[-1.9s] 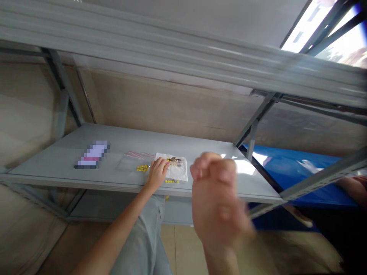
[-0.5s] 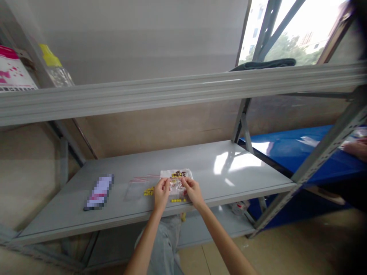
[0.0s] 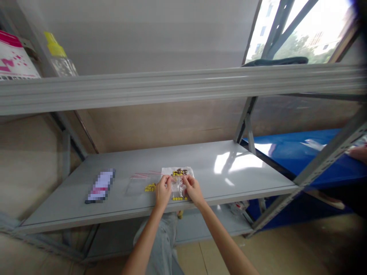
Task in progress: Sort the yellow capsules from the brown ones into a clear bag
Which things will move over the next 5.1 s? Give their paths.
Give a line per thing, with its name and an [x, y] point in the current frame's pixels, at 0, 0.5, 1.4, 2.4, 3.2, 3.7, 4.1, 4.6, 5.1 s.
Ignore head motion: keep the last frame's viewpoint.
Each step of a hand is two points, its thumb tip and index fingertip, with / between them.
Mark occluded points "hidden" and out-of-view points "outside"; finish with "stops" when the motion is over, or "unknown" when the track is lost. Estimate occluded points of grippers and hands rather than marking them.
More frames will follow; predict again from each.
left hand: [171, 178]/[173, 181] [173, 178]/[173, 180] [175, 180]/[174, 181] [174, 179]/[174, 181] [178, 182]/[178, 184] [177, 182]/[178, 184] [177, 181]/[176, 186] [176, 181]/[174, 187] [182, 185]/[177, 189]

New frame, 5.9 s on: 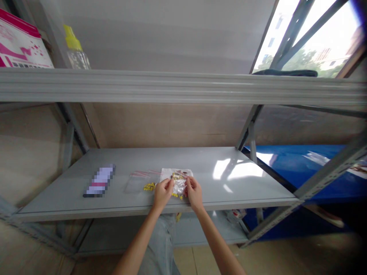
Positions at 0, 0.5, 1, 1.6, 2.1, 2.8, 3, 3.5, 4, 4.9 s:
clear zip bag with yellow capsules: [179, 187] [177, 189] [177, 190] [176, 188] [152, 180] stops
empty clear zip bag: [135, 182] [135, 182] [135, 182] [135, 182] [135, 182] [135, 182] [135, 182] [134, 185] [162, 184] [175, 194]
left hand: [174, 181]/[174, 187] [173, 179]/[174, 183] [171, 180]/[171, 187] [171, 181]/[173, 181] [156, 166]/[151, 173] [154, 183]/[157, 177] [149, 183]/[149, 173] [134, 185]/[138, 180] [154, 182]/[158, 188] [168, 186]/[168, 196]
right hand: [187, 178]/[183, 180] [184, 178]/[181, 183] [183, 179]/[181, 185] [181, 179]/[179, 184] [183, 178]/[179, 185] [182, 179]/[179, 186] [182, 179]/[180, 187] [181, 180]/[179, 187] [183, 179]/[176, 184] [177, 184]/[175, 189]

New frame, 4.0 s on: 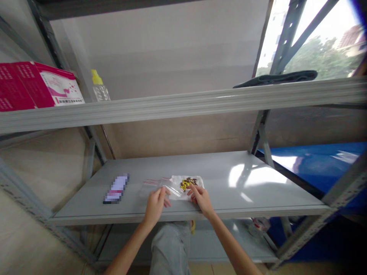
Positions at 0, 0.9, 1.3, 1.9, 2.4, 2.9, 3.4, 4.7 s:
empty clear zip bag: [170, 189] [183, 199] [188, 195] [188, 197] [191, 189] stops
left hand: [164, 188]/[168, 194] [178, 192]/[178, 203] [164, 200]/[167, 188] [164, 194]/[169, 190] [166, 192]/[164, 188] [166, 188]/[158, 183] [164, 189]/[160, 182] [163, 180]/[166, 180]
right hand: [191, 185]/[186, 191] [186, 190]/[185, 195] [187, 187]/[184, 191] [190, 185]/[188, 190] [196, 182]/[193, 187] [195, 182]/[194, 189] stops

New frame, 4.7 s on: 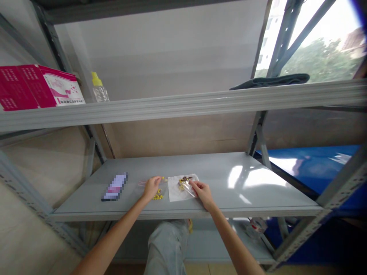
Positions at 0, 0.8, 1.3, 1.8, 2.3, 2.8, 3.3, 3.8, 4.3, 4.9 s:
left hand: [160, 179]/[163, 179] [154, 194]/[162, 186] [154, 185]/[159, 184] unknown

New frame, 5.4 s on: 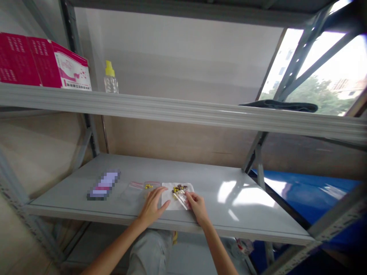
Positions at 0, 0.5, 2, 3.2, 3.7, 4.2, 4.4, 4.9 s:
left hand: [168, 200]/[168, 189] [173, 190]/[170, 195] [177, 195]/[178, 199] [178, 195]/[179, 198] [177, 195]/[180, 197] [178, 198]/[181, 197] [177, 199]/[181, 198] [176, 199]/[179, 201]
right hand: [186, 192]/[185, 201] [186, 192]/[185, 199] [178, 198]/[178, 202] [179, 199]/[178, 202] [180, 197]/[179, 196] [181, 198]/[179, 198] [181, 198]/[178, 199] [183, 197]/[182, 198]

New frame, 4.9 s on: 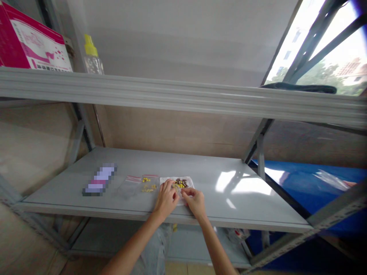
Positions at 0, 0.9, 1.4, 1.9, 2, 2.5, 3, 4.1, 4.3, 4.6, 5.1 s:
left hand: [175, 193]/[178, 195] [176, 196]/[181, 192] [178, 199]/[183, 187] [171, 192]/[173, 184] [172, 192]/[173, 183] [175, 194]/[175, 177] [175, 199]/[183, 183] [174, 190]/[175, 188] [173, 190]/[176, 185] [177, 192]/[177, 189] [177, 193]/[176, 193]
right hand: [182, 191]/[181, 192] [180, 194]/[175, 190] [184, 188]/[184, 180] [189, 185]/[190, 179] [189, 185]/[190, 178] [183, 188]/[183, 180] [177, 195]/[174, 189] [181, 192]/[180, 187] stops

